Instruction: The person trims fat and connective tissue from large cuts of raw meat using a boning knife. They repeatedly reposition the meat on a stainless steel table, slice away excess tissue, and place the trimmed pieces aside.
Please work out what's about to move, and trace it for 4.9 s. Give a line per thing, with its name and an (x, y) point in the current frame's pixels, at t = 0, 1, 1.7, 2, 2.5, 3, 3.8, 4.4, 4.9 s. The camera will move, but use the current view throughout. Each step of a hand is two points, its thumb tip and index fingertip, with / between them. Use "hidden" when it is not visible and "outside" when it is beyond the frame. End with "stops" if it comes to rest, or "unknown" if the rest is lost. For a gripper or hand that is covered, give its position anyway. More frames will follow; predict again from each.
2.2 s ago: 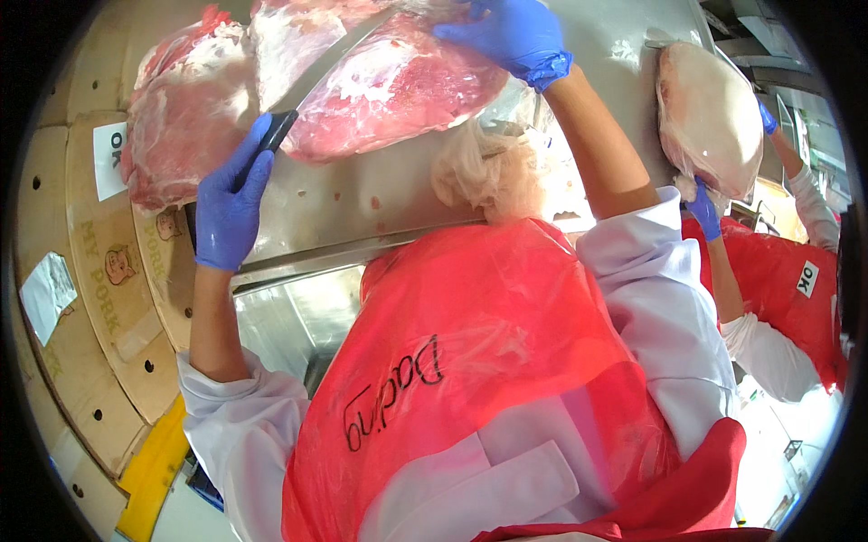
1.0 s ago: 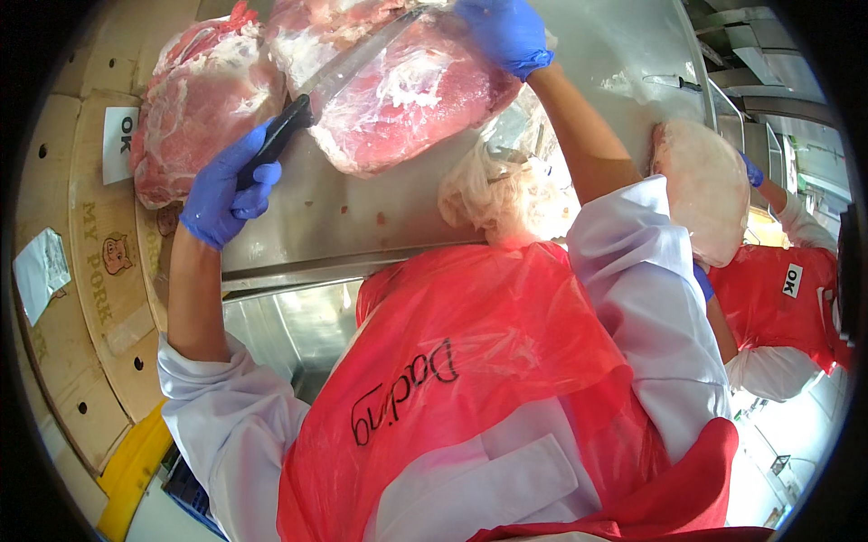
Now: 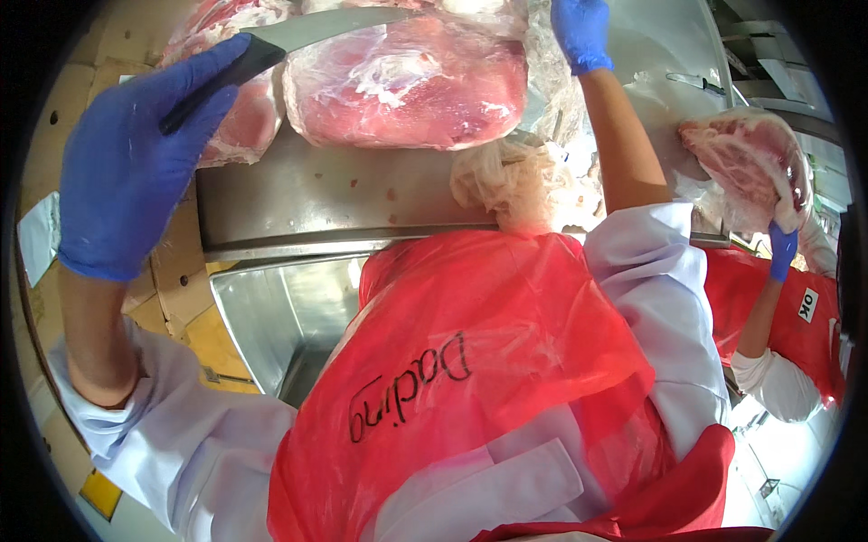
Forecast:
black-handled butcher knife: (296, 35) (360, 22) (365, 97) (379, 96) (374, 117) (380, 116) (347, 81) (342, 97) (338, 110)
large raw pork leg cut: (404, 70) (413, 39) (405, 54) (414, 55) (397, 59) (409, 49) (420, 41) (419, 59) (433, 24)
left hand: (205, 94)/(222, 43) (310, 103)/(301, 49) (355, 183)/(332, 131) (357, 190)/(342, 137) (340, 199)/(332, 151) (330, 197)/(325, 149) (308, 159)/(293, 112) unknown
right hand: outside outside outside outside outside outside (525, 39)/(542, 24) (443, 114)/(455, 127) (458, 122)/(459, 146)

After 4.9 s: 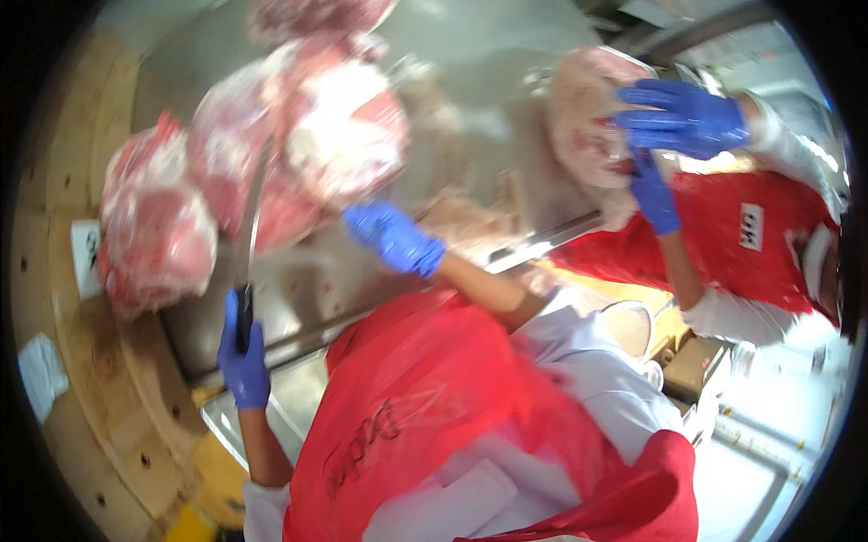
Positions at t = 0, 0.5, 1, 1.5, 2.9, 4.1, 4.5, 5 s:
black-handled butcher knife: (250, 244) (252, 241) (240, 208) (204, 320) (162, 341) hidden (164, 232) (150, 217)
large raw pork leg cut: (298, 142) (301, 137) (308, 159) (298, 181) (304, 191) (298, 193) (307, 195) (306, 182)
left hand: (254, 325)/(230, 294) (248, 325)/(222, 294) (203, 321)/(186, 275) (115, 377)/(101, 340) unknown
right hand: (346, 221)/(356, 241) (379, 201)/(382, 212) (362, 247)/(372, 257) (371, 311)/(381, 304) (347, 129)/(375, 87) (294, 132)/(294, 73) (298, 132)/(294, 73) (303, 129)/(305, 70)

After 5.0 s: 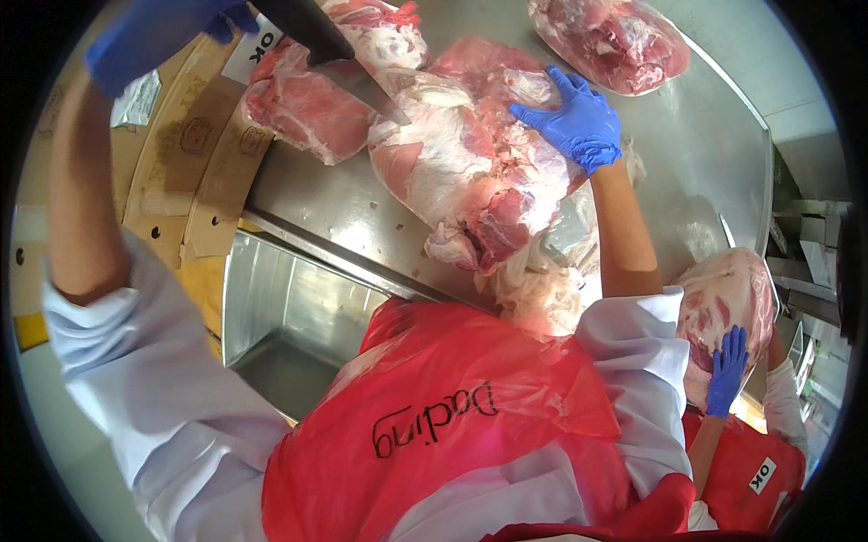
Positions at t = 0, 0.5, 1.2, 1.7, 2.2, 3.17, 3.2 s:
black-handled butcher knife: (339, 65) (319, 75) (330, 68) (353, 69) (356, 36) (270, 203) (269, 205)
large raw pork leg cut: (475, 152) (466, 151) (471, 155) (467, 157) (493, 142) (433, 197) (433, 198)
left hand: outside (308, 89)/(311, 55) (291, 114)/(294, 88) (302, 88)/(304, 71) (326, 40)/(328, 30) (241, 264)/(240, 223) (240, 266)/(240, 224)
right hand: (512, 111)/(552, 66) (508, 111)/(547, 66) (514, 113)/(554, 68) (518, 116)/(554, 71) (520, 78)/(542, 46) (476, 143)/(489, 95) (475, 143)/(487, 96)

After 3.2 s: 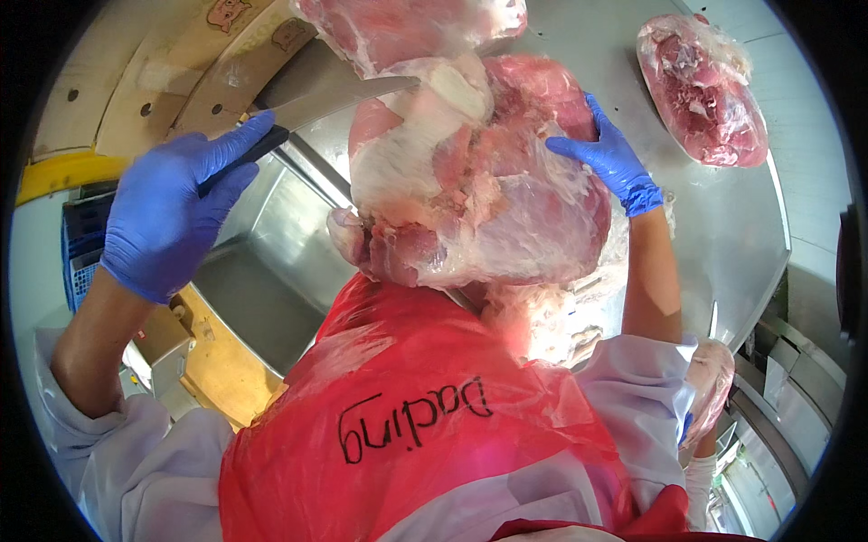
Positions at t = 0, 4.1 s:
large raw pork leg cut: (475, 171) (496, 169)
right hand: (548, 141)/(576, 98) (617, 146)/(631, 137)

